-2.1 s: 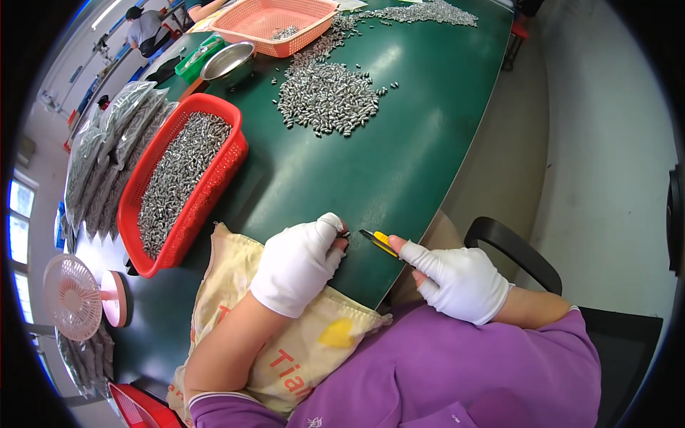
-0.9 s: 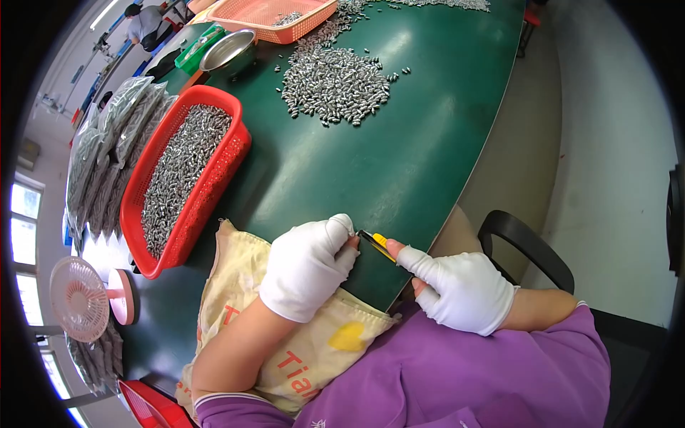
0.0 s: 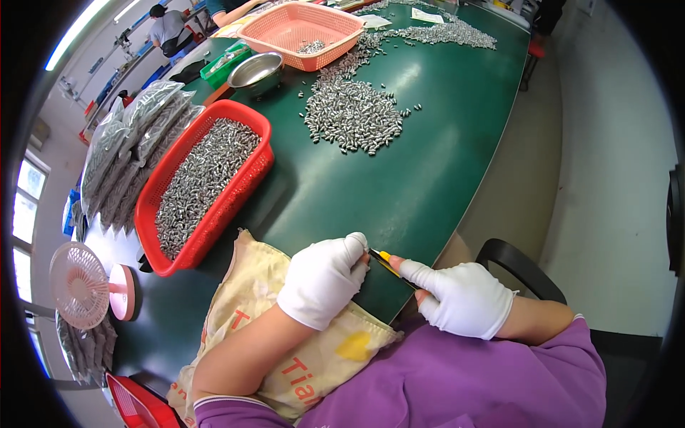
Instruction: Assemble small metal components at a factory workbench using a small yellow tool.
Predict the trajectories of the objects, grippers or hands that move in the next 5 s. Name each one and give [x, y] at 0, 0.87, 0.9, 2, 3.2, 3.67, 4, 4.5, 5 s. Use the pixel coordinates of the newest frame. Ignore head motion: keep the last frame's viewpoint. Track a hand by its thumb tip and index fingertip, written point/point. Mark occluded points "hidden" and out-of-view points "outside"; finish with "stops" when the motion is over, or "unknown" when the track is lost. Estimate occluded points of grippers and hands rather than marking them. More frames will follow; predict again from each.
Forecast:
yellow utility knife: [393, 266] [327, 206] stops
left hand: [360, 261]/[356, 256] [277, 185]/[293, 205] [277, 185]/[293, 206] [296, 203]/[290, 203] [296, 192]/[301, 202] [293, 193]/[301, 205] [295, 207]/[294, 205] [277, 200]/[286, 201] [291, 199]/[297, 205]
right hand: [424, 296]/[397, 257] [323, 140]/[323, 135] [323, 140]/[323, 135] [307, 132]/[311, 127] [321, 122]/[324, 115] [315, 123]/[318, 116] [311, 127]/[313, 119] [294, 179]/[295, 173] [303, 199]/[295, 188]

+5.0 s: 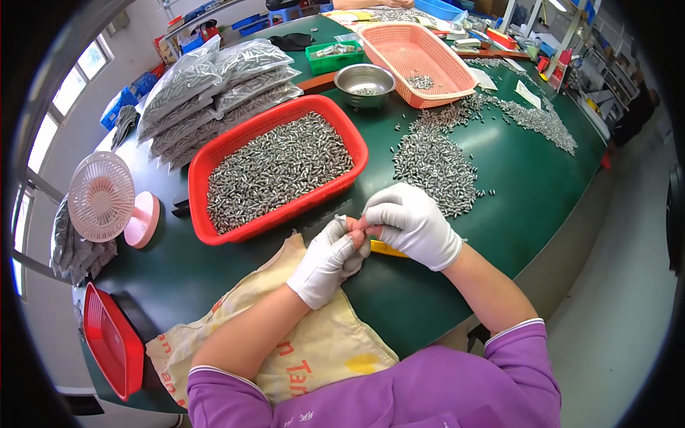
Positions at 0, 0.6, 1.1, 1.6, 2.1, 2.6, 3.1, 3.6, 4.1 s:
yellow utility knife: [384, 248] [384, 248] [384, 248] [380, 249] [470, 311] [434, 326] [425, 324] [422, 324] [437, 267]
handful of small metal components: [349, 246] [350, 248] [351, 243] [371, 269] [389, 292] [405, 313] hidden hidden hidden
left hand: [360, 230]/[360, 235] [350, 226]/[356, 234] [348, 224]/[356, 234] [352, 231]/[354, 232] [383, 266]/[380, 263] [402, 318]/[400, 309] [401, 318]/[402, 313] [399, 319]/[399, 315] [388, 291]/[385, 288]
right hand: [369, 233]/[368, 222] [368, 235]/[368, 225] [377, 223]/[373, 214] [380, 259]/[379, 235] [471, 330]/[478, 296] [448, 352]/[444, 318] [445, 355]/[438, 321] [448, 355]/[435, 320] [456, 302]/[441, 273]

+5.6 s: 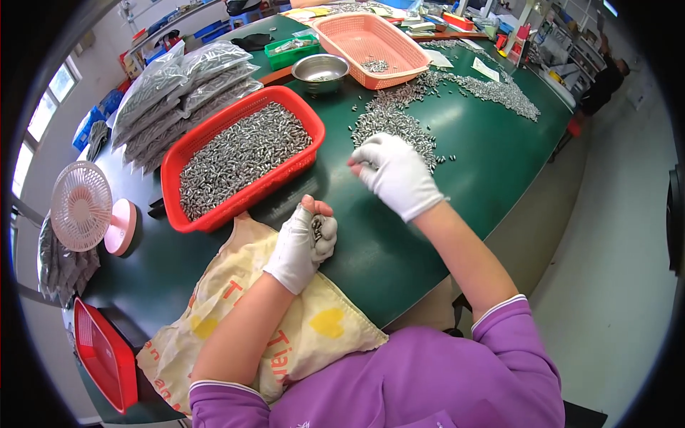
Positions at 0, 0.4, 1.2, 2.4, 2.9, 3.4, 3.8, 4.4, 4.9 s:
yellow utility knife: hidden [381, 184] [381, 184] [387, 186] [415, 228] [409, 277] [395, 279] [395, 275] [393, 213]
handful of small metal components: [317, 228] [321, 229] hidden hidden hidden hidden [364, 268] hidden hidden
left hand: [308, 192]/[328, 211] [324, 203]/[329, 206] [325, 203]/[329, 206] [332, 212]/[334, 218] [358, 261]/[356, 255] [357, 268]/[351, 261] [363, 276]/[355, 270] [364, 276]/[355, 271] [324, 210]/[322, 218]
right hand: [356, 173]/[357, 167] [364, 155]/[364, 152] [335, 197]/[330, 191] [393, 194]/[401, 184] [425, 238]/[421, 229] [419, 303]/[412, 264] [408, 310]/[395, 274] [410, 308]/[389, 276] [377, 227]/[357, 205]

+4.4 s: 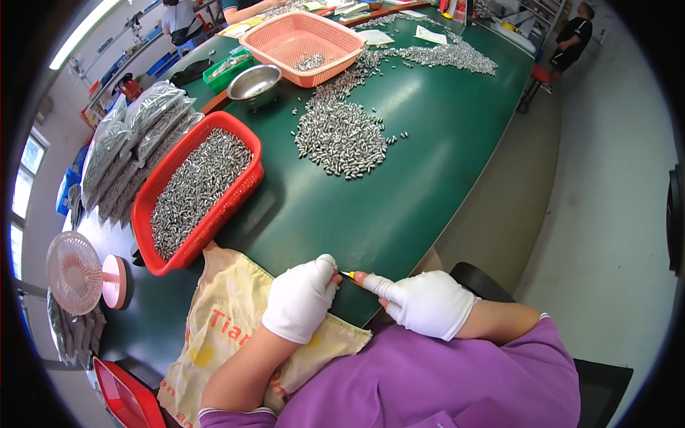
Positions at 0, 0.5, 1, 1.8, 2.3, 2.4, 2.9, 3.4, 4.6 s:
yellow utility knife: [355, 276] [319, 211] [305, 211] [278, 211] stops
handful of small metal components: hidden hidden hidden hidden [259, 245] [259, 246] [272, 240] hidden hidden
left hand: [337, 278]/[325, 275] [278, 224]/[280, 231] [254, 215]/[260, 229] [249, 214]/[258, 223] [254, 215]/[260, 223] [253, 216]/[259, 224] [269, 218]/[269, 224] [264, 224]/[268, 218] [270, 226]/[271, 223]
right hand: [390, 301]/[360, 273] [337, 227]/[313, 209] [268, 220]/[270, 211] [272, 203]/[276, 193] [303, 148]/[306, 148] [302, 148]/[305, 148] [298, 146]/[303, 143] [277, 214]/[275, 206] [280, 218]/[278, 207]

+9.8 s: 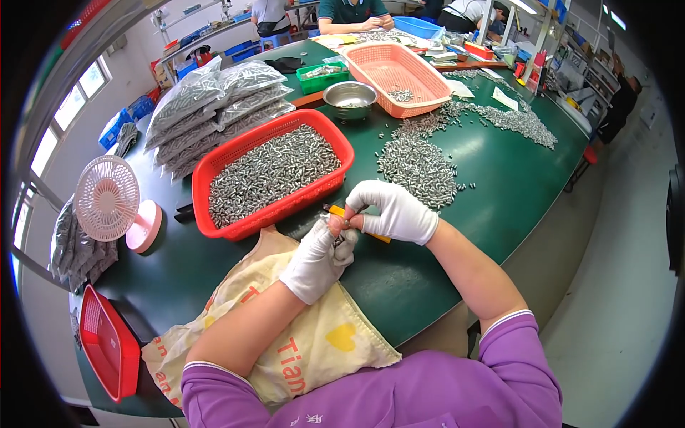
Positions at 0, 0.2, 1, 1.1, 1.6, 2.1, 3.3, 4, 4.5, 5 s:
yellow utility knife: [358, 223] [358, 223] [456, 285] [446, 316] [414, 315] [407, 312] [406, 247] stops
left hand: [335, 220]/[341, 226] [343, 224]/[345, 227] [382, 283]/[379, 276] [384, 292]/[380, 285] [378, 297]/[379, 288] [375, 299]/[373, 292] [337, 209]/[341, 224] [341, 224]/[346, 224] [342, 222]/[341, 226] [343, 218]/[345, 222]
right hand: [352, 225]/[350, 216] [355, 219]/[353, 210] [459, 278]/[445, 276] [449, 313]/[443, 303] [421, 345]/[418, 306] [415, 344]/[409, 307] [384, 180]/[386, 176] [385, 180]/[388, 177] [358, 202]/[356, 195] [351, 225]/[345, 215]

